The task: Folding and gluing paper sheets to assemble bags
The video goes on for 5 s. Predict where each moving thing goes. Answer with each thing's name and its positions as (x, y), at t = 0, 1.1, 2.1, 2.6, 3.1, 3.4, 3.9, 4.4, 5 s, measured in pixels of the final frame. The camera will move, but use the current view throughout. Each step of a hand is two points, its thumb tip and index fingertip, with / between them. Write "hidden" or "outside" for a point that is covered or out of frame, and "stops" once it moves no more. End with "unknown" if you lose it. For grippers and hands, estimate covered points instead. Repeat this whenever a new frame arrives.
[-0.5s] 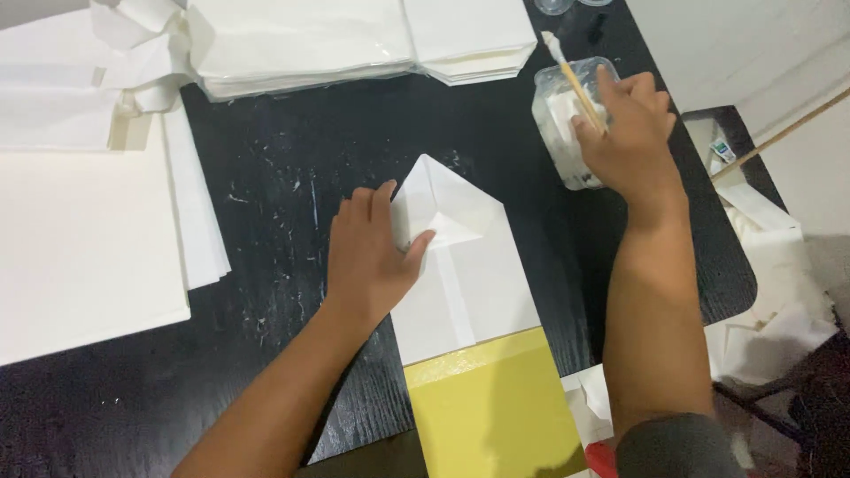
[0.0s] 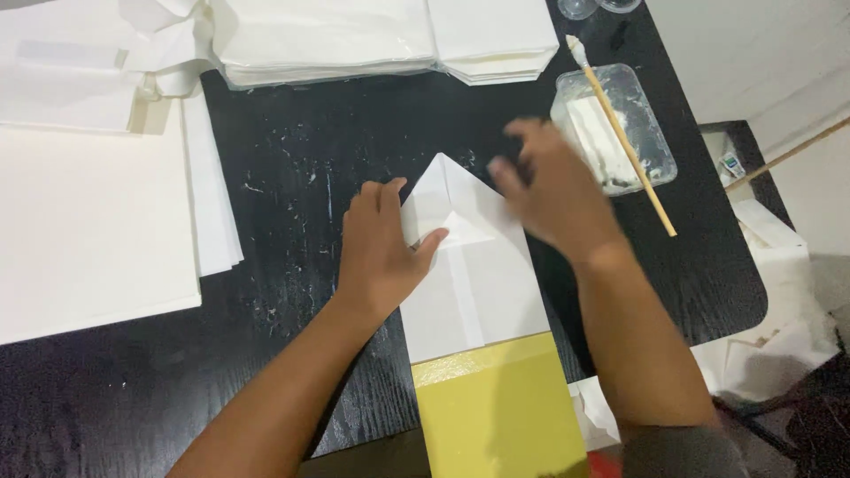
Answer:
white paper bag with yellow insert: (478, 325) (463, 337) (456, 338) (455, 340) (454, 333) (454, 333) (451, 335) (454, 335) (447, 328)
left hand: (440, 232)/(400, 179) (427, 228)/(395, 164) (414, 219)/(421, 179) (425, 236)/(408, 176) (380, 183)/(384, 164) (420, 221)/(409, 173) (398, 198)/(405, 165) (422, 224)/(411, 164) (402, 196)/(403, 158)
right hand: (503, 160)/(512, 132) (430, 231)/(454, 183) (457, 213)/(451, 165) (443, 201)/(447, 162) (434, 207)/(453, 156) (438, 199)/(453, 155) (432, 205)/(447, 154) (446, 192)/(451, 150) (447, 180)/(456, 146)

